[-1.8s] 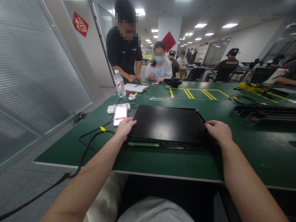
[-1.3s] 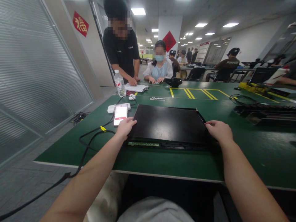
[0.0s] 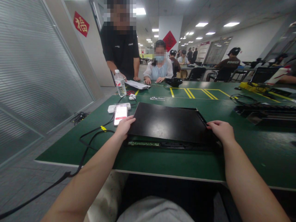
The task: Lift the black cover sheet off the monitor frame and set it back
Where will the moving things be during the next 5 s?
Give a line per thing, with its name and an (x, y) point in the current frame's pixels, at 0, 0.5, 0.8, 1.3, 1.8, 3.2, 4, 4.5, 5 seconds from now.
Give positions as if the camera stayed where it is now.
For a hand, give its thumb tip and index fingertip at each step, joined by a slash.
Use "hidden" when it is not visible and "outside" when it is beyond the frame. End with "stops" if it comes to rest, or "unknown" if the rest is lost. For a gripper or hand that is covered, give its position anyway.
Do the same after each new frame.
left hand: (136, 120)/(137, 116) (136, 120)/(136, 119) (136, 121)/(137, 120) (136, 122)/(137, 121) (138, 124)/(137, 125) (139, 126)/(137, 125) (136, 126)/(136, 121) (132, 126)/(132, 125) (131, 125)/(133, 128)

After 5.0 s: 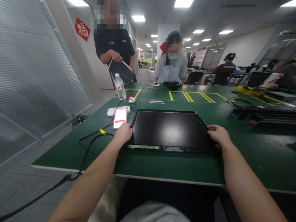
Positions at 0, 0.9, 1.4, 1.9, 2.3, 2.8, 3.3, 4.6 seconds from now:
black cover sheet: (168, 128) (171, 125) (171, 125) (171, 125) (171, 124) (172, 124) (171, 125) (171, 120)
left hand: (130, 128)/(132, 131) (137, 125)/(136, 120) (137, 123)/(135, 120) (138, 123)/(135, 119) (140, 122)/(136, 118) (139, 122)/(140, 118) (140, 122)/(140, 121) (140, 122)/(138, 114)
right hand: (208, 132)/(206, 129) (210, 132)/(209, 129) (210, 132)/(209, 129) (209, 131)/(208, 128) (209, 131)/(207, 129) (208, 131)/(206, 130) (208, 131)/(206, 130) (207, 125)/(207, 127)

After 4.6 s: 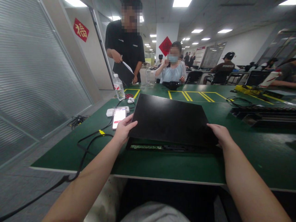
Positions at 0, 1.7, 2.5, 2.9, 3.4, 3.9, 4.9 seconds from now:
black cover sheet: (170, 120) (226, 117) (226, 118) (226, 118) (226, 118) (214, 112) (174, 119)
left hand: (139, 122)/(137, 114) (141, 127)/(140, 124) (142, 128)/(141, 125) (141, 128)/(141, 126) (141, 129)/(141, 127) (141, 128)/(141, 125) (133, 120)/(135, 115)
right hand: (206, 125)/(206, 126) (234, 124)/(247, 127) (233, 126)/(231, 122) unknown

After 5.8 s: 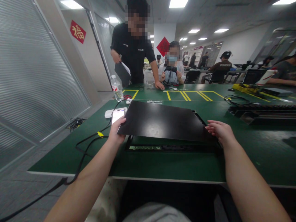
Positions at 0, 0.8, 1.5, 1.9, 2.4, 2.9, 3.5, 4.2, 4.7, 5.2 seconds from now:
left hand: (127, 119)/(129, 115) (135, 126)/(135, 116) (132, 125)/(132, 116) (135, 123)/(132, 115) (135, 125)/(133, 116) (136, 125)/(134, 116) (138, 127)/(135, 118) (138, 127)/(136, 119) (138, 126)/(136, 120) (136, 125)/(135, 119)
right hand: (206, 126)/(207, 122) (212, 125)/(210, 124) (209, 125)/(207, 124) stops

